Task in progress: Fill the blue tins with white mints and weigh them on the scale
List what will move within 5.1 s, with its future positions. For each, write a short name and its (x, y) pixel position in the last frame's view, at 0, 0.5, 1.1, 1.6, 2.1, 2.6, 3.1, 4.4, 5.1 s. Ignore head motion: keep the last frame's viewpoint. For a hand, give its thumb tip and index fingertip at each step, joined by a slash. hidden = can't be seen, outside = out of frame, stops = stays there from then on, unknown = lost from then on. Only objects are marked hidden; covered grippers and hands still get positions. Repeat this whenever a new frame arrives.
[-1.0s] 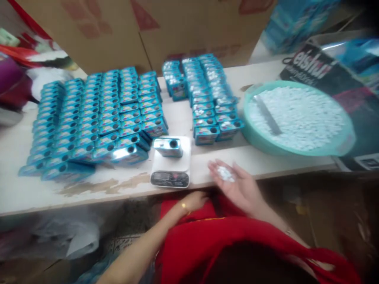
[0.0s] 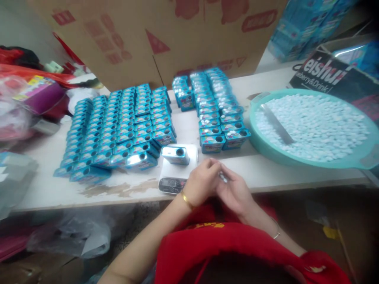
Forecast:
blue mint tin: (176, 155) (176, 155) (176, 155) (176, 155) (176, 155) (176, 155) (180, 150) (181, 97) (177, 106)
blue mint tin: hidden hidden hidden hidden hidden hidden hidden (178, 79) (179, 140)
handful of white mints: (223, 177) (212, 168) (230, 181) (231, 187) (216, 178) (210, 179) (234, 176) (233, 174) (234, 177)
left hand: (218, 173)/(221, 173) (181, 151)/(181, 151) (151, 164)/(150, 159) (158, 187)/(166, 185) (186, 180)/(188, 173) (198, 173)/(199, 173) (177, 159)/(179, 148) (188, 97)/(187, 94) (180, 139)/(177, 143)
right hand: (220, 165)/(215, 158) (212, 159)/(206, 156) (228, 174)/(223, 170) (227, 180)/(224, 175) (213, 172)/(206, 166) (207, 171)/(200, 166) (229, 168)/(225, 163) (231, 165)/(223, 165) (229, 169)/(224, 167)

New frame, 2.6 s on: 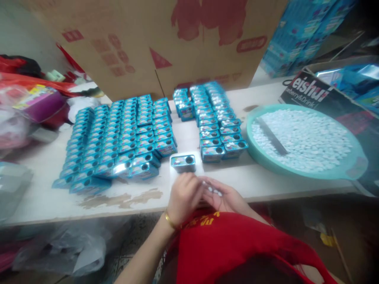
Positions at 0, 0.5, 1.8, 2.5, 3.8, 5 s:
blue mint tin: (183, 163) (184, 162) (182, 108) (178, 118) stops
blue mint tin: hidden hidden (180, 92) (183, 152) (181, 160) (183, 159)
handful of white mints: (213, 190) (235, 187) (233, 185) (235, 187) (233, 187) hidden
left hand: (202, 185)/(202, 185) (180, 171)/(182, 160) (188, 108)/(188, 105) (184, 152)/(180, 155) (165, 141)/(168, 132) (185, 158)/(189, 154)
right hand: (209, 182)/(202, 177) (230, 178)/(225, 173) (231, 175)/(224, 175) (230, 179)/(225, 177) (231, 182)/(228, 180) (198, 164)/(195, 166)

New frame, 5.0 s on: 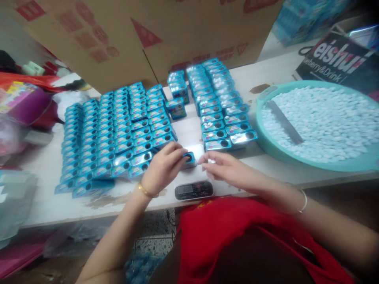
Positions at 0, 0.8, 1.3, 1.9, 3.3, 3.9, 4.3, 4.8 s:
left hand: (187, 159)/(191, 154) (163, 171)/(167, 166) (157, 177)/(160, 174) (159, 179)/(162, 177) (162, 184)/(165, 182) (166, 186)/(168, 185) (166, 186)/(168, 185) (163, 187)/(165, 186)
right hand: (202, 166)/(199, 167) (211, 136)/(207, 131) (307, 144)/(311, 136) (214, 132)/(214, 133) (190, 150)/(185, 155) (245, 176)/(244, 177) (225, 170)/(225, 172) (184, 156)/(184, 160)

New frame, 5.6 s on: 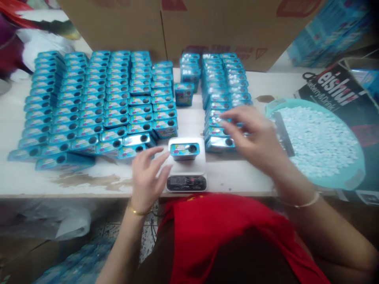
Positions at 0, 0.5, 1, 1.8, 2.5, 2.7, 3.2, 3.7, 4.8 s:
blue mint tin: (185, 151) (185, 151) (185, 151) (185, 151) (185, 151) (185, 151) (200, 156) (193, 151) (192, 103)
handful of white mints: hidden hidden hidden (227, 150) (239, 177) (239, 178) (224, 176) (210, 171) (215, 176)
left hand: (171, 166)/(171, 155) (172, 158)/(171, 148) (153, 173)/(152, 168) (154, 173)/(154, 169) (156, 168)/(155, 161) (182, 160)/(183, 143) (198, 166)/(201, 154) (191, 163)/(199, 157) (194, 110)/(193, 98)
right hand: (228, 125)/(220, 121) (298, 158)/(308, 158) (300, 141)/(302, 137) (224, 144)/(219, 145) (238, 173)/(235, 171) (238, 173)/(235, 171) (225, 166)/(217, 168) (208, 161)/(202, 163) (215, 168)/(207, 170)

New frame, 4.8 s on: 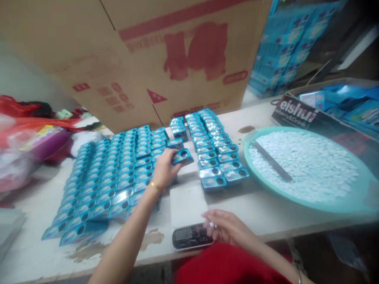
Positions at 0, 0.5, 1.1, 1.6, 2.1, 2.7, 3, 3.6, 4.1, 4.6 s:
blue mint tin: (181, 157) (175, 148) (177, 152) stops
blue mint tin: (179, 133) (179, 133) (176, 123) (189, 195) (186, 199) stops
handful of white mints: (212, 225) (220, 219) hidden hidden hidden hidden hidden (186, 219) (207, 218) (205, 223)
left hand: (183, 163)/(180, 155) (180, 139)/(177, 134) (179, 124)/(179, 124) (194, 201)/(190, 197) (161, 228)/(160, 225) (157, 228)/(155, 219) (173, 210)/(175, 198) (178, 206)/(178, 206) (149, 209)/(150, 205) (171, 206)/(175, 198)
right hand: (209, 215)/(205, 218) (217, 209)/(212, 214) (222, 212)/(218, 215) (223, 232)/(219, 226) (221, 238)/(219, 232) (189, 205)/(188, 200) (189, 216)/(189, 216) (184, 209)/(179, 208) (204, 210)/(199, 209) (201, 214)/(197, 215)

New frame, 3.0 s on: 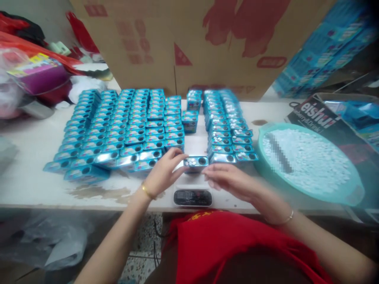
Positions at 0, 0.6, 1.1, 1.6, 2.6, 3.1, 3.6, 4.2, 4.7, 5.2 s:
blue mint tin: (195, 164) (197, 162) (197, 162) (197, 162) (197, 162) (197, 162) (199, 144) (191, 105) hidden hidden
blue mint tin: (194, 103) (194, 103) (194, 103) (194, 103) (194, 103) (194, 103) (194, 103) (196, 96) (198, 89) (197, 157)
handful of white mints: hidden (195, 180) (214, 183) (211, 186) (228, 187) (227, 190) (228, 189) hidden hidden hidden
left hand: (187, 168)/(191, 158) (193, 165)/(193, 166) (168, 160)/(169, 157) (188, 164)/(192, 158) (179, 154)/(179, 155) (194, 173)/(198, 162) (202, 147)/(203, 139) (199, 104)/(198, 98) (197, 89)/(199, 92) (198, 157)/(202, 158)
right hand: (206, 174)/(203, 175) (194, 171)/(189, 169) (212, 176)/(208, 174) (209, 178)/(204, 179) (227, 180)/(221, 179) stops

